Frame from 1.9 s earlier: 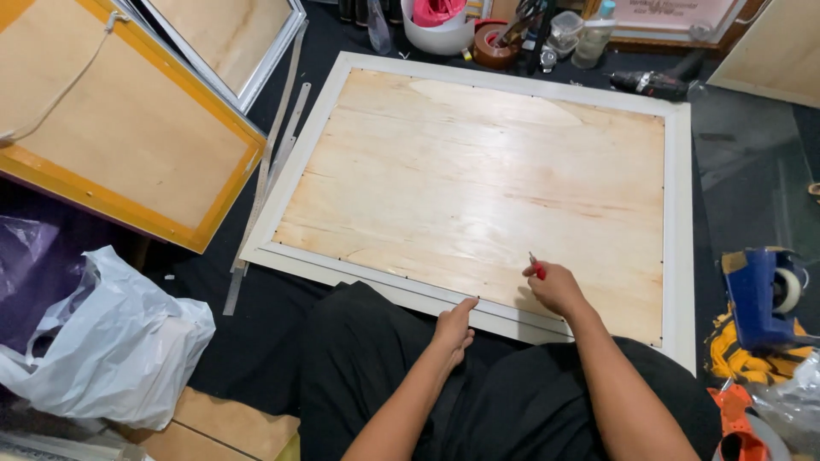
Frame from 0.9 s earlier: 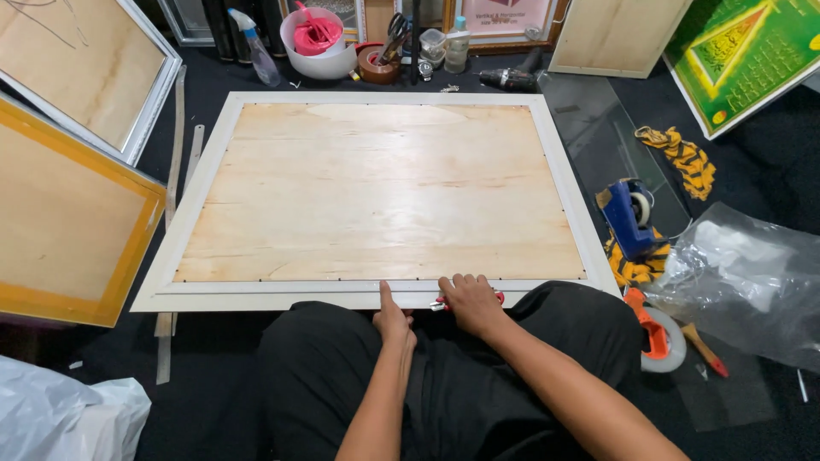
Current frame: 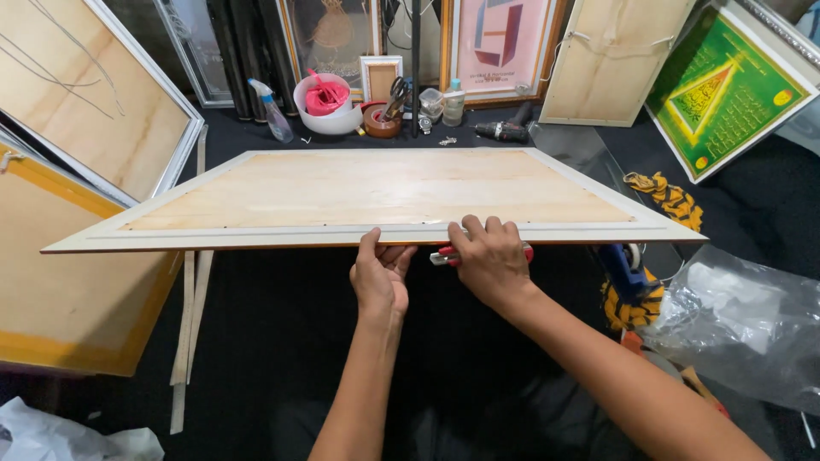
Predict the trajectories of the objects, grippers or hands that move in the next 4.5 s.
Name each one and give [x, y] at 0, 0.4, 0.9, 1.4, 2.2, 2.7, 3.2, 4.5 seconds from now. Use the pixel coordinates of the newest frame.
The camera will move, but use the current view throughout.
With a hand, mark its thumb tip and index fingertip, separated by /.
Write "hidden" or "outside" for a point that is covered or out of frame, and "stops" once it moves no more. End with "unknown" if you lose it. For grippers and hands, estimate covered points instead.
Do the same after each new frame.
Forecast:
large picture frame with plywood backing: [384, 186] [390, 168] [396, 138] [395, 112] [394, 99] [394, 103] [394, 147] [396, 234]
red utility knife: [474, 255] [480, 190] [480, 123] [482, 73] [501, 31] [506, 45] [605, 83] [606, 286]
left hand: [379, 225]/[385, 242] [384, 173]/[384, 185] [380, 113]/[378, 125] [378, 65]/[381, 77] [381, 28]/[387, 39] [374, 51]/[375, 57] [374, 134]/[374, 142] [398, 329]/[402, 344]
right hand: [461, 244]/[454, 231] [465, 194]/[461, 187] [459, 134]/[462, 129] [467, 82]/[463, 78] [477, 50]/[495, 39] [475, 59]/[498, 54] [571, 98]/[588, 91] [598, 273]/[607, 266]

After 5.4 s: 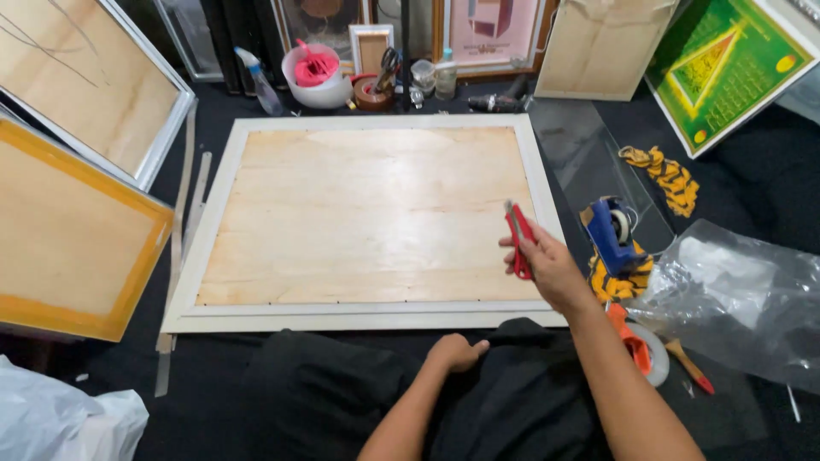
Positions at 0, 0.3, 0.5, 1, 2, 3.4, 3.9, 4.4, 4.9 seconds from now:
red utility knife: [519, 238] [644, 338] [764, 338] [599, 280] [577, 295] [534, 332] [535, 326] stops
left hand: [484, 343]/[463, 351] [477, 354]/[452, 364] [490, 373]/[459, 397] [499, 362]/[485, 355] [522, 296]/[523, 286] [554, 286]/[555, 286] [553, 289]/[550, 290] stops
right hand: [521, 239]/[519, 214] [648, 337]/[645, 309] [774, 338]/[765, 302] [616, 264]/[595, 280] [588, 285]/[582, 289] [541, 327]/[535, 332] [543, 319]/[549, 327] [546, 314]/[551, 320] [546, 315]/[550, 320]

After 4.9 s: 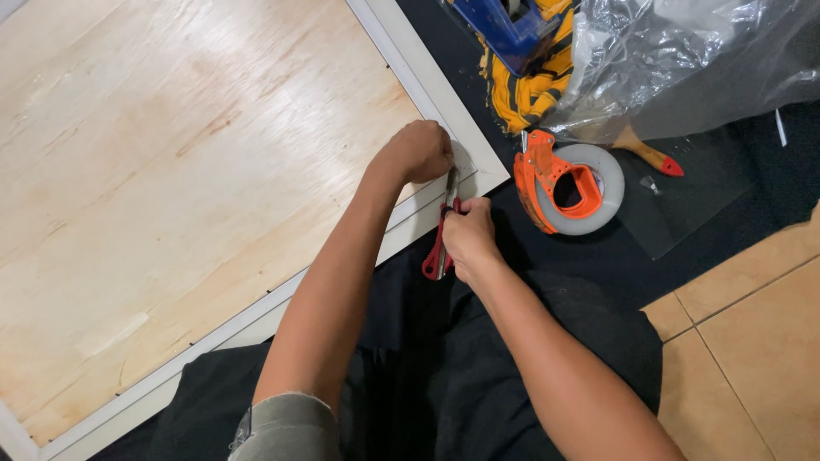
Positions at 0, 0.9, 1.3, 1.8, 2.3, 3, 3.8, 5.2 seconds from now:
red utility knife: [445, 227] [440, 236] [442, 234] [446, 234] [441, 234] [428, 244] [442, 259] [415, 250]
left hand: [443, 161]/[449, 160] [444, 161]/[450, 160] [445, 161]/[449, 159] [448, 148]/[453, 143] [432, 181]/[430, 179] [433, 180]/[435, 177] [353, 264]/[352, 247] [403, 193]/[405, 192]
right hand: [451, 214]/[462, 209] [443, 223]/[454, 217] [448, 220]/[459, 215] [445, 222]/[456, 219] [444, 224]/[449, 222] [423, 233]/[436, 227] [438, 245]/[441, 244] [415, 250]/[428, 242]

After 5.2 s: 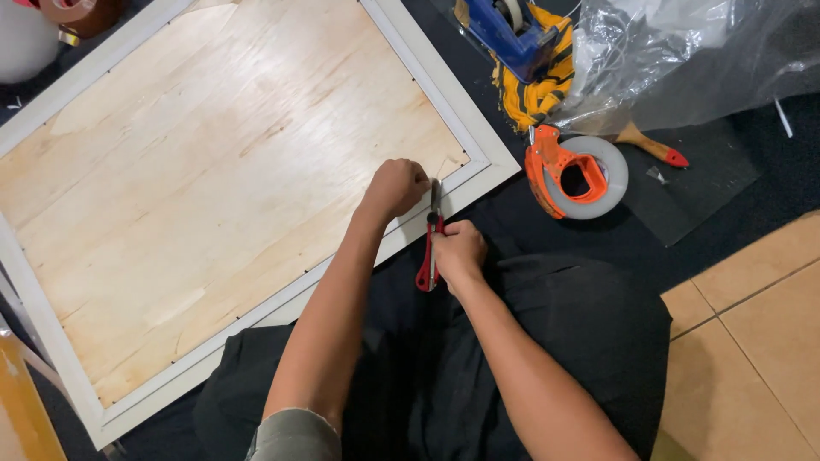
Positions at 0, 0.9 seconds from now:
red utility knife: [432, 237] [417, 247]
right hand: [432, 236]/[444, 231] [418, 248]/[428, 243]

